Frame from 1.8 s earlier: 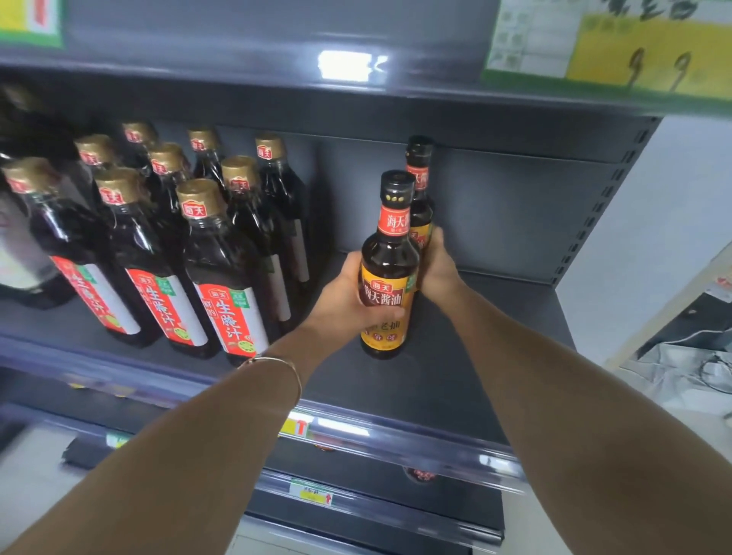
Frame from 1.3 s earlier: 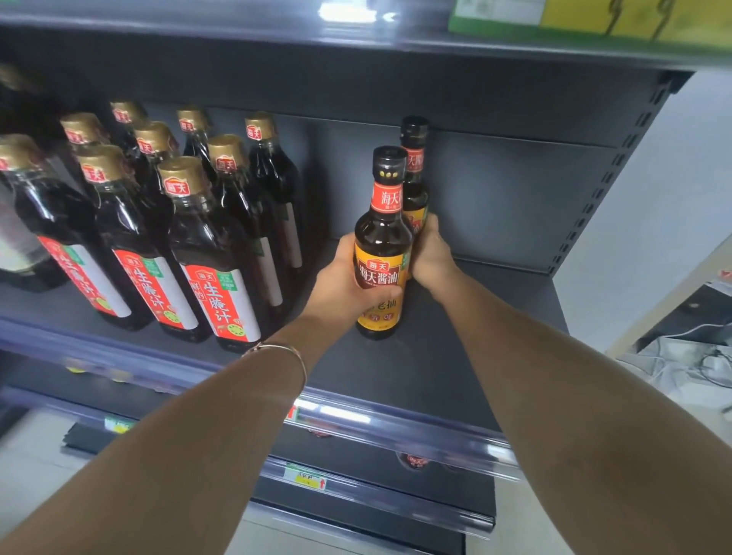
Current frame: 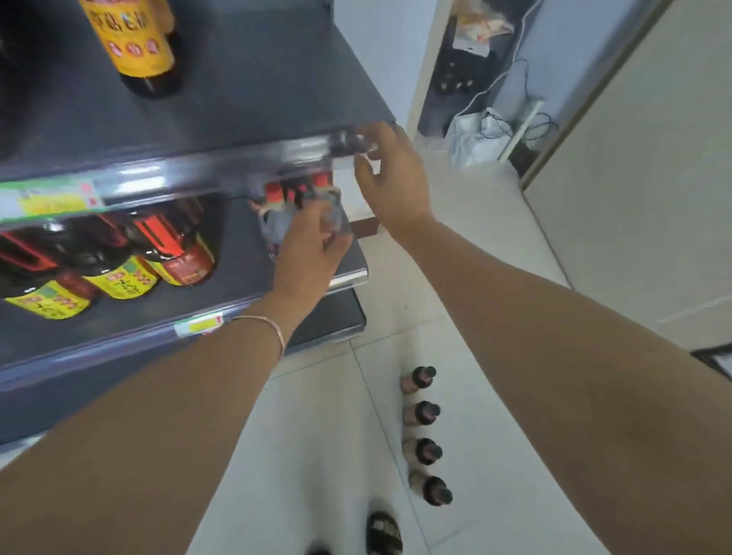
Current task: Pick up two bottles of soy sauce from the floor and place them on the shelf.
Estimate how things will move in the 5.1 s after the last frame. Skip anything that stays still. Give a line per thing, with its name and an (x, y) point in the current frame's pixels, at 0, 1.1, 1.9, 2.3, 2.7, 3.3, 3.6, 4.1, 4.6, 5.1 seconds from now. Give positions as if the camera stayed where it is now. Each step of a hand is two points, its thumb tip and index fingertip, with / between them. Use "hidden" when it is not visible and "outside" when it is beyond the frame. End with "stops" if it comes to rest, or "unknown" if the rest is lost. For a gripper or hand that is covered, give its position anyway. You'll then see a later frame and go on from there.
yellow-label soy sauce bottle: (417, 379) (432, 383) (422, 379) (421, 368) (481, 319) outside outside outside outside outside
yellow-label soy sauce bottle: (421, 413) (421, 413) (423, 403) (446, 381) (506, 315) outside outside outside outside outside
left hand: (347, 233)/(338, 209) (427, 393)/(425, 375) (427, 387)/(426, 374) (427, 371)/(421, 354) (484, 310)/(474, 287) outside outside outside outside outside
right hand: (363, 162)/(356, 134) (444, 430)/(443, 402) (423, 421)/(423, 399) (441, 391)/(448, 373) (498, 319)/(507, 299) outside outside outside outside (256, 26)/outside

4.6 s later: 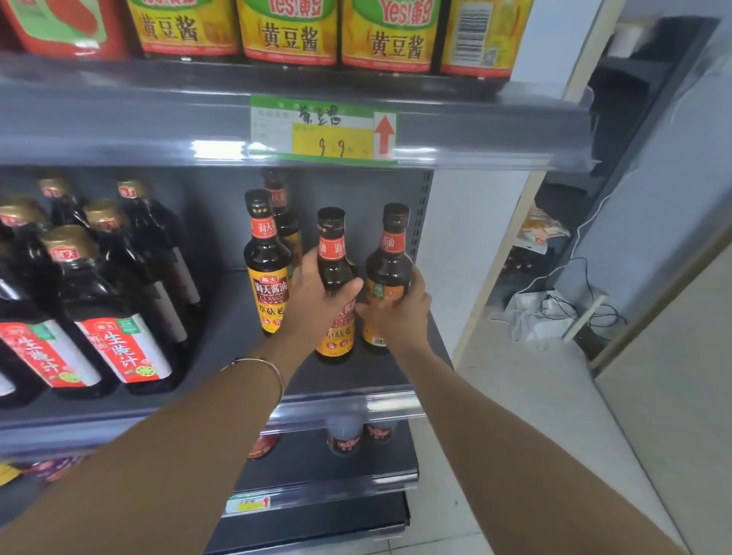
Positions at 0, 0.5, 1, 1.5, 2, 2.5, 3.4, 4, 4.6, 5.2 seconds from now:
yellow-label soy sauce bottle: (334, 288) (332, 284) (344, 287) (347, 271) (352, 266) (352, 263) (351, 250) stops
yellow-label soy sauce bottle: (388, 280) (389, 284) (385, 259) (360, 219) (342, 209) (340, 214) hidden hidden hidden hidden
left hand: (361, 282)/(334, 251) (351, 298)/(319, 248) (362, 310)/(332, 269) (365, 288)/(333, 254) (372, 283)/(340, 250) (359, 302)/(325, 267) (474, 548)/(483, 533) outside outside outside
right hand: (352, 305)/(404, 269) (361, 324)/(387, 280) (360, 296)/(385, 270) (353, 259)/(359, 246) (357, 250)/(351, 251) (359, 292)/(361, 267) (538, 554)/(525, 509) outside outside outside

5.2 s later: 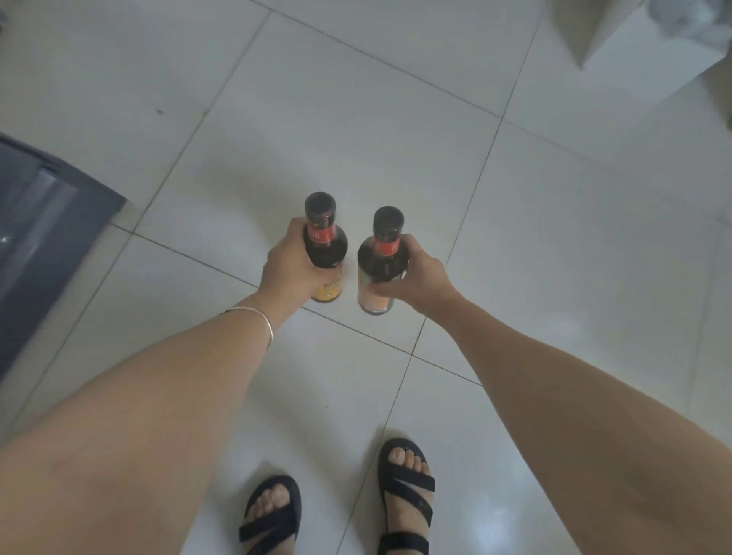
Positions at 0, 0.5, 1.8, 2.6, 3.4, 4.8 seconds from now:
yellow-label soy sauce bottle: (325, 251) (230, 36) hidden hidden hidden hidden
yellow-label soy sauce bottle: (382, 262) (413, 57) hidden hidden hidden hidden
left hand: (345, 262)/(319, 228) (286, 19)/outside unknown
right hand: (370, 283)/(384, 247) (377, 96)/(403, 20) unknown

